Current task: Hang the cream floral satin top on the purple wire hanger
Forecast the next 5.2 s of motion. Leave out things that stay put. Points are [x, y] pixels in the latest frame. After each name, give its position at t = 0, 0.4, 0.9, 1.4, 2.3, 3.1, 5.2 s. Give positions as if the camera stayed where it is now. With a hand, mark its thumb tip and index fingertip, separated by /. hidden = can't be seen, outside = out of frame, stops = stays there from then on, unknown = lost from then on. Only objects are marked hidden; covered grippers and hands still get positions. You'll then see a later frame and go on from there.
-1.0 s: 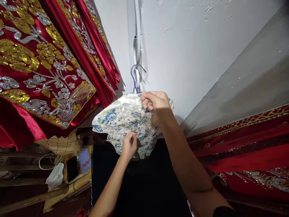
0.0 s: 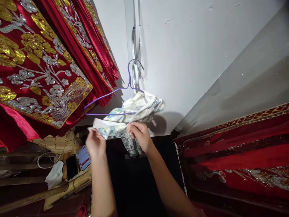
cream floral satin top: [132, 121] [142, 131] [138, 147] [139, 134] [128, 135] [140, 136] [144, 126]
purple wire hanger: [126, 95] [126, 95] [126, 95] [126, 95] [126, 95] [138, 98] [132, 90]
left hand: [93, 126]/[95, 131] [128, 130]/[130, 131] [135, 129]/[136, 129] [125, 144]/[123, 148] [108, 129]/[102, 136] [116, 119]/[117, 111] [115, 98]/[116, 98]
right hand: [130, 125]/[131, 134] [160, 125]/[158, 129] [133, 140]/[133, 142] [153, 107]/[152, 102] [148, 121]/[157, 123] [166, 114]/[170, 101] unknown

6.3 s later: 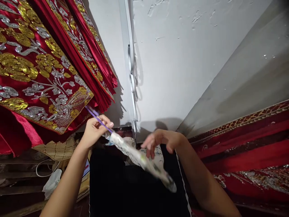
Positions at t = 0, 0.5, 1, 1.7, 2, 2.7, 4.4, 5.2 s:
cream floral satin top: [139, 158] [129, 182] [132, 131] [132, 130] [130, 127] [133, 123] [140, 124] [143, 145]
purple wire hanger: [106, 127] [130, 155] [149, 99] [134, 100] stops
left hand: [115, 125]/[111, 127] [140, 159]/[126, 155] unknown
right hand: [166, 156]/[143, 146] [128, 143]/[129, 121] [159, 124]/[169, 103] [158, 126]/[162, 118] [133, 141]/[133, 148] [138, 143]/[138, 150] [141, 139]/[141, 146] [141, 142]/[140, 147]

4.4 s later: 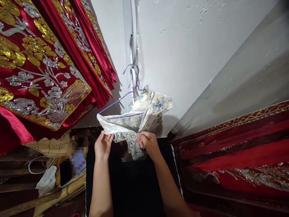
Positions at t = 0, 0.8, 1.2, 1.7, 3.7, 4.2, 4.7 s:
cream floral satin top: [139, 121] [142, 142] [144, 141] [126, 140] [145, 129] [144, 124] [144, 143]
purple wire hanger: [133, 96] [133, 96] [133, 96] [133, 96] [136, 96] [140, 92] [108, 116]
left hand: [104, 130]/[106, 130] [140, 135]/[143, 133] [137, 143]/[135, 146] [113, 142]/[110, 149] [114, 105]/[115, 102] [106, 105]/[106, 106] [118, 113]/[126, 109]
right hand: [140, 136]/[140, 143] [140, 139]/[138, 144] [154, 126]/[156, 124] [143, 117]/[146, 119] unknown

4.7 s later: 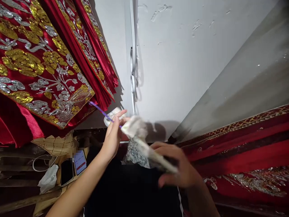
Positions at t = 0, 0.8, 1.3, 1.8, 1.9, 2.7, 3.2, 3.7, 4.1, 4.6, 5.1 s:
cream floral satin top: [139, 143] [123, 147] [135, 123] [134, 128] [134, 128] [134, 124] [133, 123] [133, 125] [132, 124] [132, 125] [131, 127]
purple wire hanger: [108, 118] [101, 119] [131, 87] [131, 97] stops
left hand: [117, 116]/[125, 112] [102, 119]/[103, 118] [124, 129]/[125, 117] [132, 144]/[131, 148] [132, 144]/[130, 150] [133, 143]/[135, 139] [140, 149]/[135, 150] [134, 153]/[132, 155] [138, 152]/[136, 154] [136, 150]/[136, 152] [134, 143]/[134, 146]
right hand: [160, 201]/[149, 158] [152, 121]/[152, 129] [181, 96]/[175, 99] [175, 113]/[171, 115] [173, 113]/[170, 117] [172, 111]/[168, 114] [149, 143]/[145, 151] [134, 148]/[138, 159] [138, 150]/[138, 156] [137, 151]/[138, 159] [139, 107]/[137, 112]

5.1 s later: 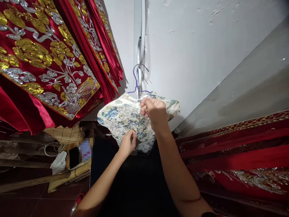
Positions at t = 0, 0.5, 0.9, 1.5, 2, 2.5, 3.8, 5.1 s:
cream floral satin top: [135, 122] [138, 123] [133, 119] [146, 131] [146, 148] [138, 135] [143, 127] [142, 125]
purple wire hanger: [137, 90] [137, 90] [137, 90] [137, 90] [137, 90] [137, 90] [142, 97] [136, 92]
left hand: [137, 137]/[137, 139] [138, 108]/[139, 109] [92, 115]/[94, 119] [125, 131]/[127, 133] [147, 130]/[152, 119] [116, 135]/[110, 141] [111, 111]/[116, 106] [110, 103]/[112, 102]
right hand: [144, 102]/[142, 107] [141, 111]/[140, 119] [136, 130]/[136, 137] [141, 135]/[139, 142] [145, 131]/[135, 132] [159, 112]/[155, 106] [172, 112]/[173, 103] unknown

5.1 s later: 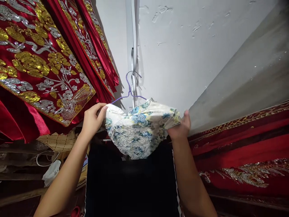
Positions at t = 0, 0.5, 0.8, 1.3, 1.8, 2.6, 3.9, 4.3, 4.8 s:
cream floral satin top: [138, 128] [139, 145] [131, 182] [133, 140] [135, 125] [134, 124] [128, 122] [132, 121] [132, 122]
purple wire hanger: [131, 97] [109, 115] [125, 161] [123, 122] [136, 96] [135, 98] stops
left hand: [107, 108]/[108, 107] [116, 108]/[117, 110] [130, 149]/[126, 166] [115, 118]/[121, 113] [118, 123]/[117, 118] [128, 127]/[129, 128] [129, 136]/[129, 135] [134, 145]/[134, 142] [133, 145]/[133, 148]

